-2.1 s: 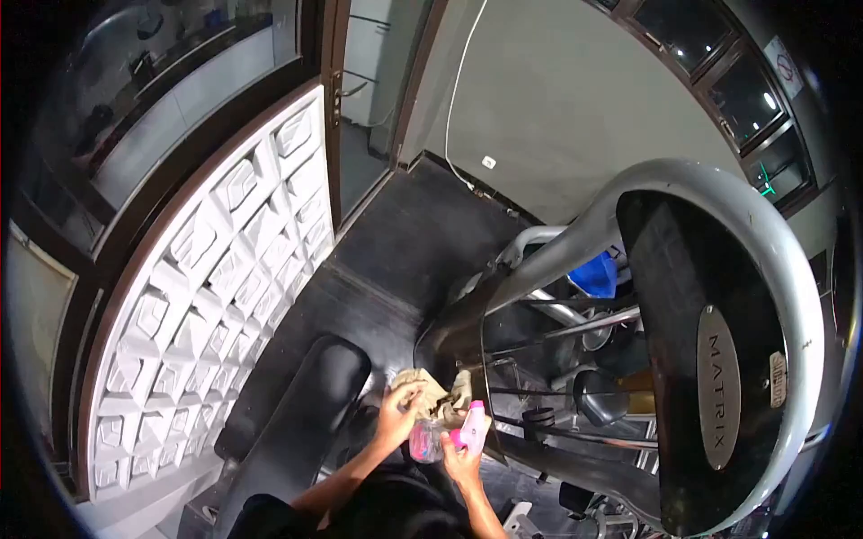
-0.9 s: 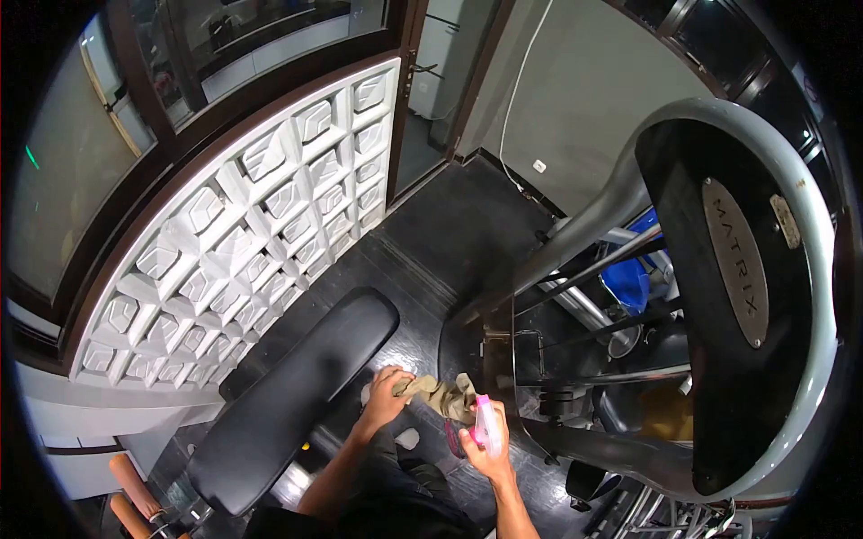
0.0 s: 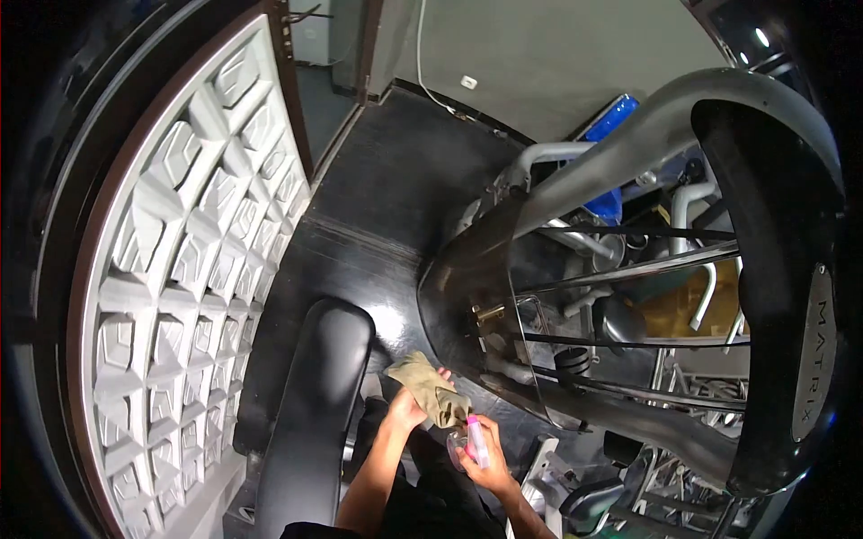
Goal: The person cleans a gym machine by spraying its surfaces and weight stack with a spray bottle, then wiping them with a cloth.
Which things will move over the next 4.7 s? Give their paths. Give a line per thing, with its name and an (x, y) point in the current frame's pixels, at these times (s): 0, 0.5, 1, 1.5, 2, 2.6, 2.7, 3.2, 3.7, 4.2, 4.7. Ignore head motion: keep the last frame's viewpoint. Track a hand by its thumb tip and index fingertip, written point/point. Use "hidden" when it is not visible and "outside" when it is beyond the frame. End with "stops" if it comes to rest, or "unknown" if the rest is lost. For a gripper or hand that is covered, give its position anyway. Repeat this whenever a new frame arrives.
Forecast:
beige cleaning cloth: (430, 388) (456, 325) (480, 328) (479, 295) (490, 322) (504, 339) (488, 328) (523, 418) (488, 356) (499, 419) (488, 418)
clear spray bottle with pink nozzle: (469, 443) (507, 412) (505, 389) (505, 386) (505, 445) (528, 477) (538, 485) (555, 512) (558, 514) (545, 486) (511, 454)
left hand: (418, 371)/(438, 369) (462, 332)/(465, 322) (475, 332)/(483, 338) (473, 291)/(484, 291) (511, 339)/(507, 328) (528, 374)/(517, 354) (524, 344)/(508, 327) (555, 432)/(538, 412) (522, 388)/(514, 377) (502, 428)/(501, 419) (492, 421)/(490, 405)
right hand: (456, 450)/(469, 425) (500, 402)/(509, 391) (497, 377)/(504, 376) (499, 372)/(504, 369) (501, 434)/(505, 429) (527, 469)/(533, 462) (538, 475)/(543, 470) (556, 504)/(561, 497) (559, 506)/(565, 498) (539, 484)/(548, 471) (496, 453)/(498, 432)

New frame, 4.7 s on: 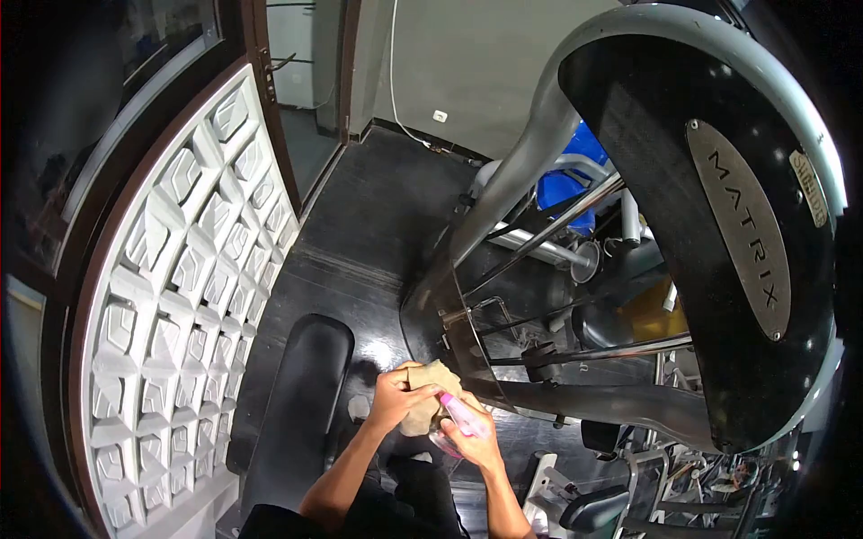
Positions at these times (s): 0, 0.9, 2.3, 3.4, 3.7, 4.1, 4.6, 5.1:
beige cleaning cloth: (433, 388) (422, 301) (461, 318) (496, 406) (522, 414) (553, 432) (504, 429) (498, 401)
clear spray bottle with pink nozzle: (457, 423) (443, 393) (490, 449) (554, 508) (560, 509) (561, 513) (549, 513) (550, 510)
left hand: (438, 391)/(435, 376) (420, 305)/(424, 305) (463, 336)/(468, 307) (514, 415)/(494, 405) (536, 423)/(525, 414) (550, 444)/(556, 428) (494, 429)/(496, 421) (504, 413)/(490, 398)
right hand: (441, 422)/(443, 400) (435, 385)/(439, 367) (485, 444)/(487, 425) (554, 501)/(560, 486) (560, 503)/(566, 489) (562, 507)/(568, 493) (552, 506)/(557, 491) (550, 504)/(556, 489)

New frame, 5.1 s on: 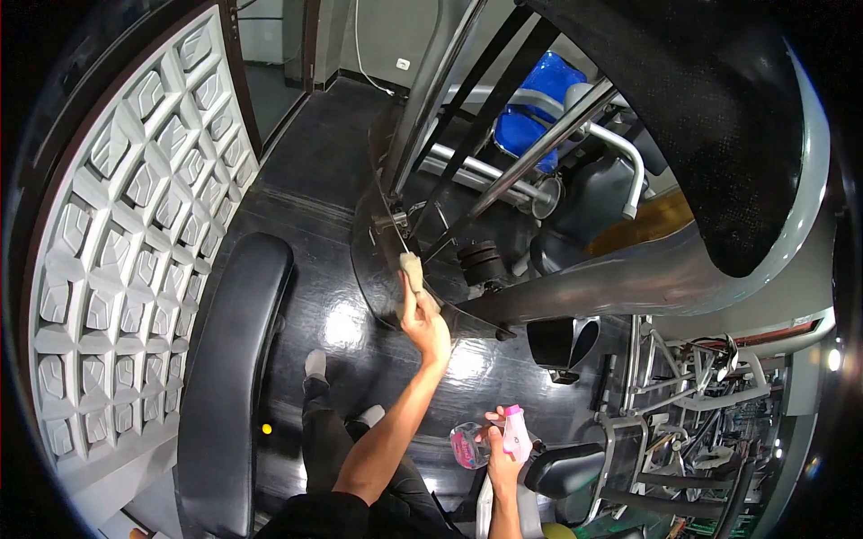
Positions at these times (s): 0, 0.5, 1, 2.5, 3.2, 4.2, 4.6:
beige cleaning cloth: (414, 278) (446, 311) (461, 317) (388, 281) (390, 280) (362, 190) (380, 236)
clear spray bottle with pink nozzle: (492, 438) (491, 436) (472, 430) (427, 361) (419, 348) (403, 338) (428, 382)
left hand: (421, 291)/(405, 274) (480, 343)/(491, 327) (477, 346)/(496, 338) (374, 273)/(384, 272) (374, 272)/(386, 273) (358, 198)/(366, 199) (388, 249)/(388, 246)
right hand: (490, 428)/(498, 408) (490, 425)/(497, 405) (472, 417)/(479, 398) (419, 342)/(423, 341) (408, 332)/(417, 335) (398, 317)/(402, 321) (423, 362)/(426, 368)

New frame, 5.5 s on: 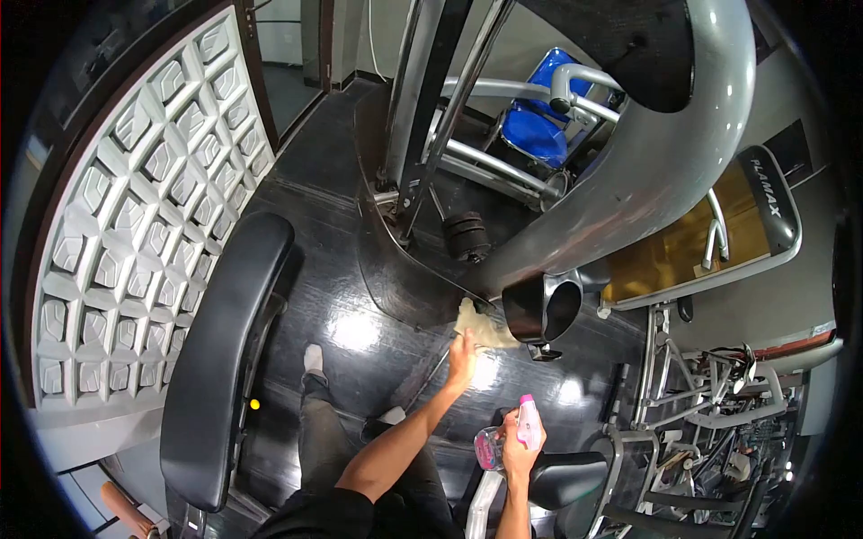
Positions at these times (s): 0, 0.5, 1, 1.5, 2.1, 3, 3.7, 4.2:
beige cleaning cloth: (481, 327) (377, 283) (337, 242) (308, 197) (322, 146) (380, 109) (387, 84) (375, 100)
clear spray bottle with pink nozzle: (510, 434) (487, 415) (389, 339) (317, 235) (345, 198) (322, 174) (317, 157) (315, 162)
left hand: (465, 328)/(474, 342) (352, 289)/(366, 286) (308, 238)/(326, 229) (293, 199)/(309, 195) (314, 147)/(326, 150) (380, 109)/(382, 121) (392, 81)/(396, 78) (369, 105)/(373, 108)
right hand: (510, 413)/(511, 416) (481, 397)/(483, 398) (380, 324)/(384, 323) (315, 225)/(321, 224) (336, 195)/(342, 197) (314, 169)/(320, 179) (312, 154)/(318, 159) (311, 160)/(316, 164)

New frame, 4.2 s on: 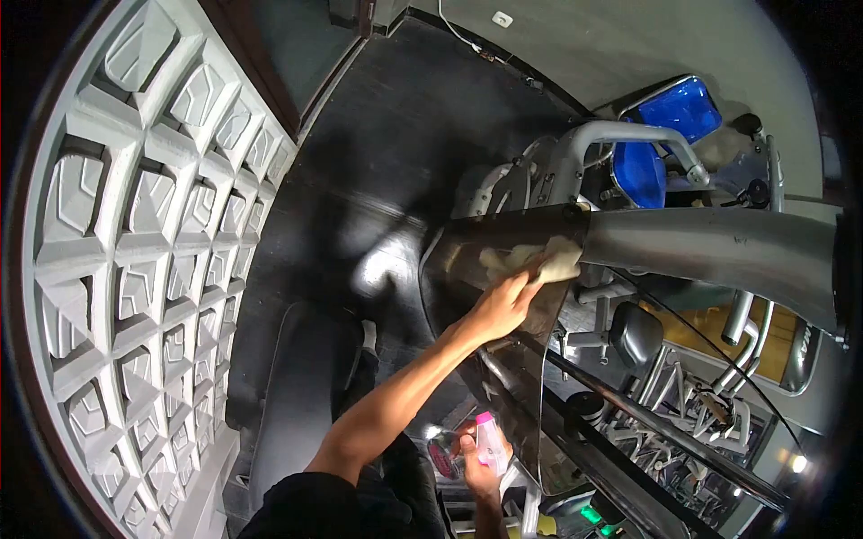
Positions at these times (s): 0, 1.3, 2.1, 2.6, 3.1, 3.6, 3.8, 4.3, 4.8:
beige cleaning cloth: (545, 261) (502, 261) (499, 429) (448, 411) (498, 413) (525, 466) (560, 467) outside outside
clear spray bottle with pink nozzle: (469, 446) (496, 465) (504, 533) outside outside outside outside outside outside
left hand: (538, 283)/(538, 276) (513, 277)/(508, 280) (506, 447)/(504, 450) (443, 415)/(449, 401) (505, 429)/(506, 413) (533, 476)/(534, 469) (559, 475)/(559, 476) outside outside
right hand: (460, 436)/(465, 434) (501, 456)/(506, 445) (509, 530)/(512, 522) (512, 537)/(514, 533) (508, 536)/(509, 532) outside outside outside outside

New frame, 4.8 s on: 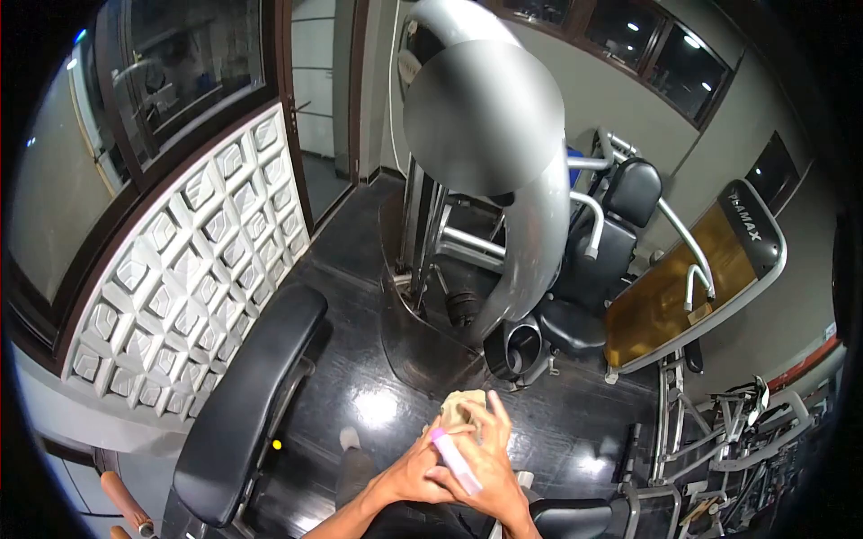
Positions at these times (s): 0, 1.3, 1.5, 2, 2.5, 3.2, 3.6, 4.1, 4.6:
beige cleaning cloth: (462, 410) (382, 329) (399, 330) (468, 322) (528, 311) (504, 87) (418, 8) (513, 128) outside
clear spray bottle with pink nozzle: (457, 462) (319, 365) (323, 348) (368, 142) (430, 118) (377, 224) (339, 211) (337, 220) (334, 240)
left hand: (460, 487)/(464, 435) (345, 379)/(337, 318) (341, 364)/(328, 297) (401, 113)/(403, 83) (480, 88)/(471, 59) (413, 219)/(413, 189) (369, 211)/(372, 187) (364, 225)/(372, 201) (359, 243)/(368, 215)
right hand: (428, 472)/(442, 439) (402, 343)/(344, 333) (407, 345)/(358, 335) (499, 329)/(493, 308) (555, 329)/(546, 302) (498, 119)/(480, 64) (426, 14)/(412, 6) (530, 170)/(505, 115) outside

